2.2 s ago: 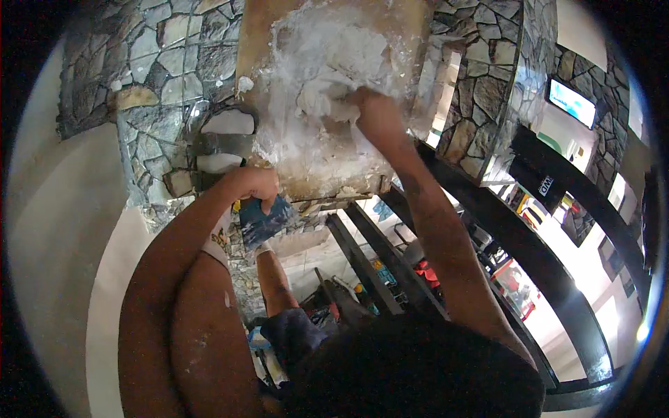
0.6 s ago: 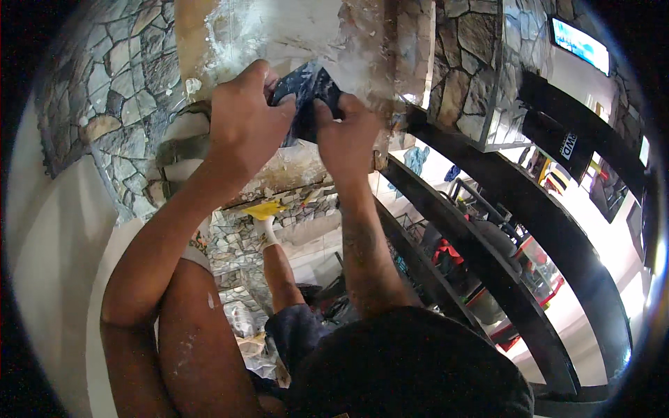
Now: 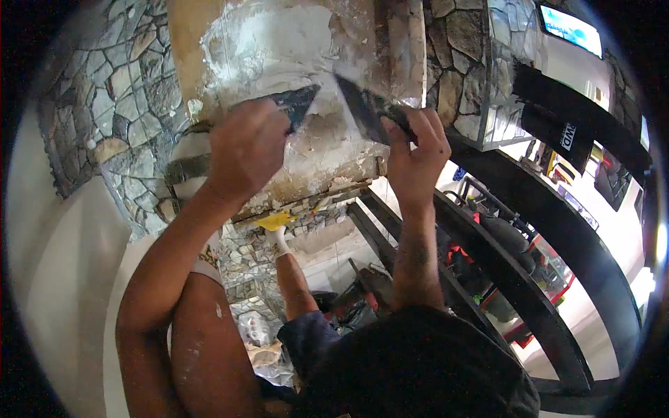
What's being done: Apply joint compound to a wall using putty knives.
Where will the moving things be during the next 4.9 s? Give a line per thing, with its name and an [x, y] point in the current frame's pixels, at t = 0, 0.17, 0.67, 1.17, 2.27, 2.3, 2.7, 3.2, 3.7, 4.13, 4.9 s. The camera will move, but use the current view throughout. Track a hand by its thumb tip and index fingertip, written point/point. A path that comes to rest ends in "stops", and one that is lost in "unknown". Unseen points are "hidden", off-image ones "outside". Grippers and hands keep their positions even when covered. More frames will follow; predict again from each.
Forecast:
wide blue steel putty knife: [291, 106] [279, 109] [259, 115] [329, 79] [293, 116] [282, 130] [285, 137] [282, 141] [280, 145] [290, 190] [262, 226]
narrower black putty knife: [368, 110] [323, 120] [342, 97] [339, 101] [371, 112] [374, 112] [331, 155] [360, 149] [336, 157] [372, 122] [324, 97]
left hand: [281, 131]/[280, 128] [289, 152]/[289, 150] [254, 148]/[257, 144] [321, 83]/[311, 77] [286, 132]/[269, 114] [284, 137]/[272, 119] [284, 186]/[278, 184] [270, 174]/[267, 168] [272, 173]/[273, 165] [280, 191]/[264, 173] [264, 222]/[258, 204]
right hand: [396, 125]/[397, 112] [368, 139]/[358, 124] [368, 105]/[367, 102] [348, 123]/[343, 122] [373, 124]/[386, 111] [387, 123]/[400, 110] [368, 168]/[362, 157] [383, 161]/[375, 151] [368, 169]/[360, 158] [376, 125]/[383, 115] [328, 103]/[332, 98]

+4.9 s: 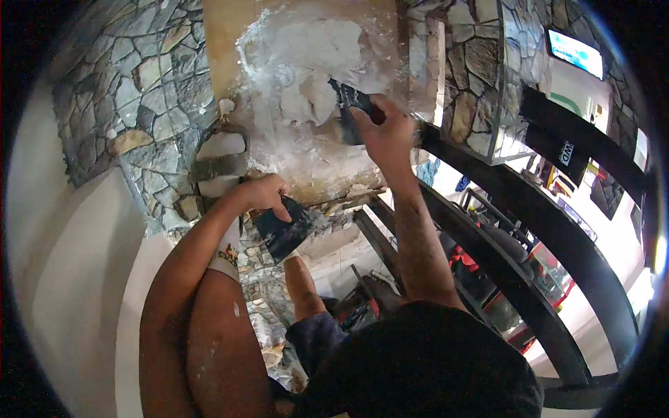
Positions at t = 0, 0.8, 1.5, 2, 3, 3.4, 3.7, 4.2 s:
narrower black putty knife: [354, 109] [336, 87] [333, 87] [302, 108] [323, 91] [321, 111] [346, 85] [324, 76]
left hand: [286, 223]/[280, 205] [289, 214]/[288, 199] [283, 212]/[280, 199] [287, 209]/[288, 198] [288, 209]/[288, 198] [284, 211]/[283, 198] [288, 212]/[281, 199] [294, 211]/[290, 202]
right hand: [358, 114]/[362, 109] [360, 107]/[339, 90] [356, 104]/[336, 89] [332, 121]/[313, 112] [349, 103]/[324, 90] [348, 118]/[327, 110] [368, 92]/[349, 78] [353, 102]/[337, 84]

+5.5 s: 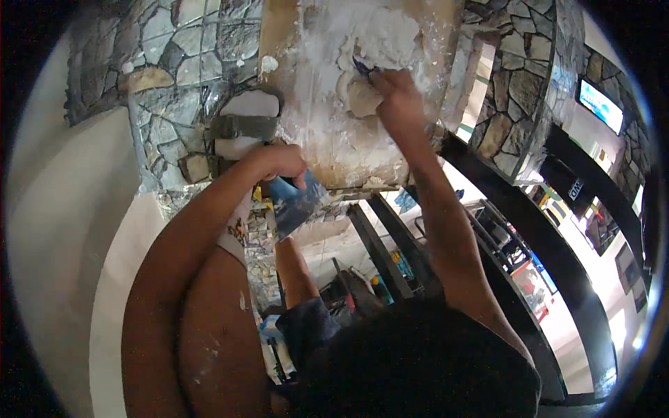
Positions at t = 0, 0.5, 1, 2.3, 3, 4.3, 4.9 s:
wide blue steel putty knife: [296, 201] [301, 201] [288, 208] [293, 204] [290, 206] [285, 206] [284, 207]
narrower black putty knife: [365, 70] [376, 64] [387, 58] [373, 56] [378, 62] [367, 70] [370, 76]
left hand: [303, 190]/[294, 181] [305, 192]/[295, 179] [302, 203]/[289, 189] [301, 199]/[296, 188] [300, 201]/[292, 193] [290, 201]/[286, 187] [292, 201]/[288, 193]
right hand: [393, 92]/[376, 73] [403, 89]/[388, 69] [407, 76]/[389, 51] [396, 77]/[383, 59] [402, 80]/[383, 62] [390, 96]/[375, 77] [397, 92]/[377, 74]

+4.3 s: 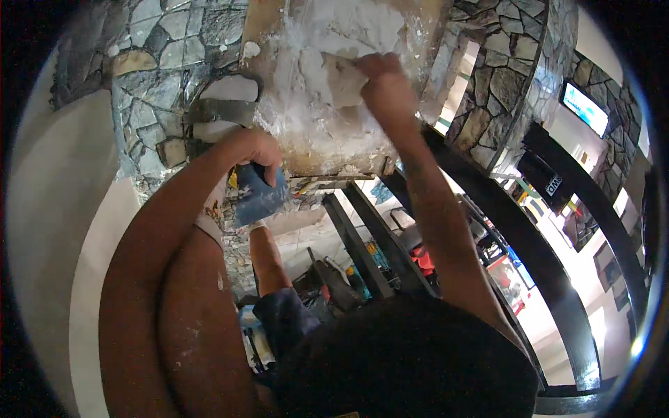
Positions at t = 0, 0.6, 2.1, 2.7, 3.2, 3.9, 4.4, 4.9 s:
wide blue steel putty knife: [260, 193] [259, 194] [258, 194] [257, 196] [258, 193] [289, 136] [348, 105] [350, 79]
narrower black putty knife: [346, 61] [348, 67] [344, 73] [343, 87] [335, 79] [355, 81] [366, 115] [370, 103]
left hand: [265, 188]/[262, 175] [267, 188]/[263, 180] [266, 188]/[261, 173] [267, 190]/[259, 178] [262, 188]/[259, 172] [290, 137]/[283, 120] [339, 120]/[325, 115] [342, 91]/[331, 84]
right hand: [368, 86]/[354, 68] [374, 82]/[355, 65] [363, 95]/[349, 75] [362, 103]/[344, 85] [350, 97]/[338, 83] [374, 92]/[381, 89] [359, 120]/[359, 117] [364, 122]/[364, 120]

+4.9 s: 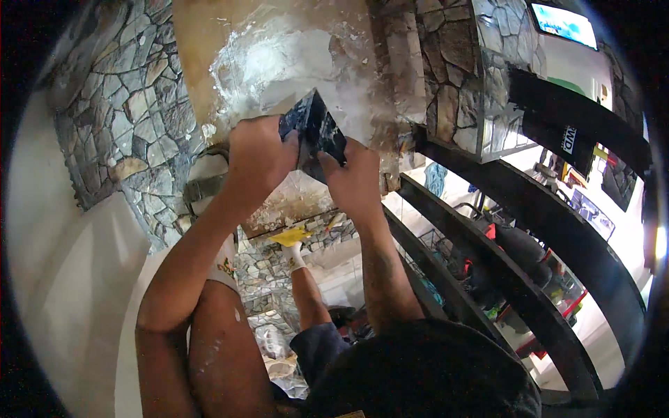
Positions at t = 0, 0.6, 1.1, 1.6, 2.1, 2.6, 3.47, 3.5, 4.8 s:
wide blue steel putty knife: [297, 120] [282, 145] [292, 144] [304, 154] [293, 116] [320, 102] [295, 133] [295, 140] [287, 115]
narrower black putty knife: [325, 134] [326, 135] [316, 111] [305, 112] [337, 132] [339, 126] [307, 102] [311, 97] [395, 139]
left hand: [294, 134]/[282, 132] [299, 180]/[299, 176] [302, 184]/[298, 180] [308, 200]/[309, 191] [292, 131]/[273, 121] [305, 115]/[299, 106] [300, 179]/[301, 170] [299, 179]/[301, 170] [293, 153]/[291, 150]
right hand: [324, 156]/[327, 153] [375, 165]/[361, 147] [344, 133]/[336, 120] [341, 122]/[326, 109] [352, 159]/[353, 153] [355, 162]/[354, 159] [344, 115]/[336, 106] [348, 109]/[343, 100] [402, 152]/[400, 137]

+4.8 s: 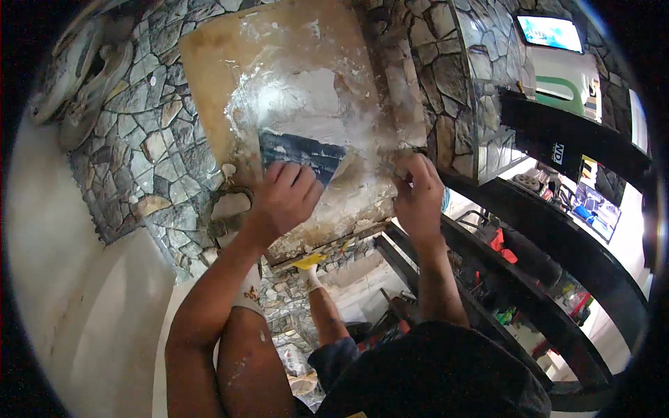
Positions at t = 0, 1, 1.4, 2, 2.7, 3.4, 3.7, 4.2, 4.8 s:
wide blue steel putty knife: [301, 157] [302, 177] [320, 206] [296, 260] [299, 256] [301, 255] [302, 256] [302, 253] [297, 258]
narrower black putty knife: [399, 171] [320, 173] [333, 111] [314, 110] [324, 112] [316, 138] [318, 143] [326, 111] [301, 132]
left hand: [309, 191]/[308, 189] [317, 219]/[316, 214] [312, 215]/[308, 203] [296, 260]/[297, 246] [295, 258]/[293, 242] [295, 256]/[295, 244] [296, 255]/[297, 241] [300, 254]/[300, 236] [294, 257]/[292, 243]
right hand: [407, 182]/[404, 170] [340, 183]/[337, 171] [358, 126]/[348, 112] [336, 122]/[325, 112] [348, 127]/[332, 117] [338, 141]/[326, 134] [343, 150]/[328, 141] [351, 119]/[329, 110] [323, 133]/[304, 126]

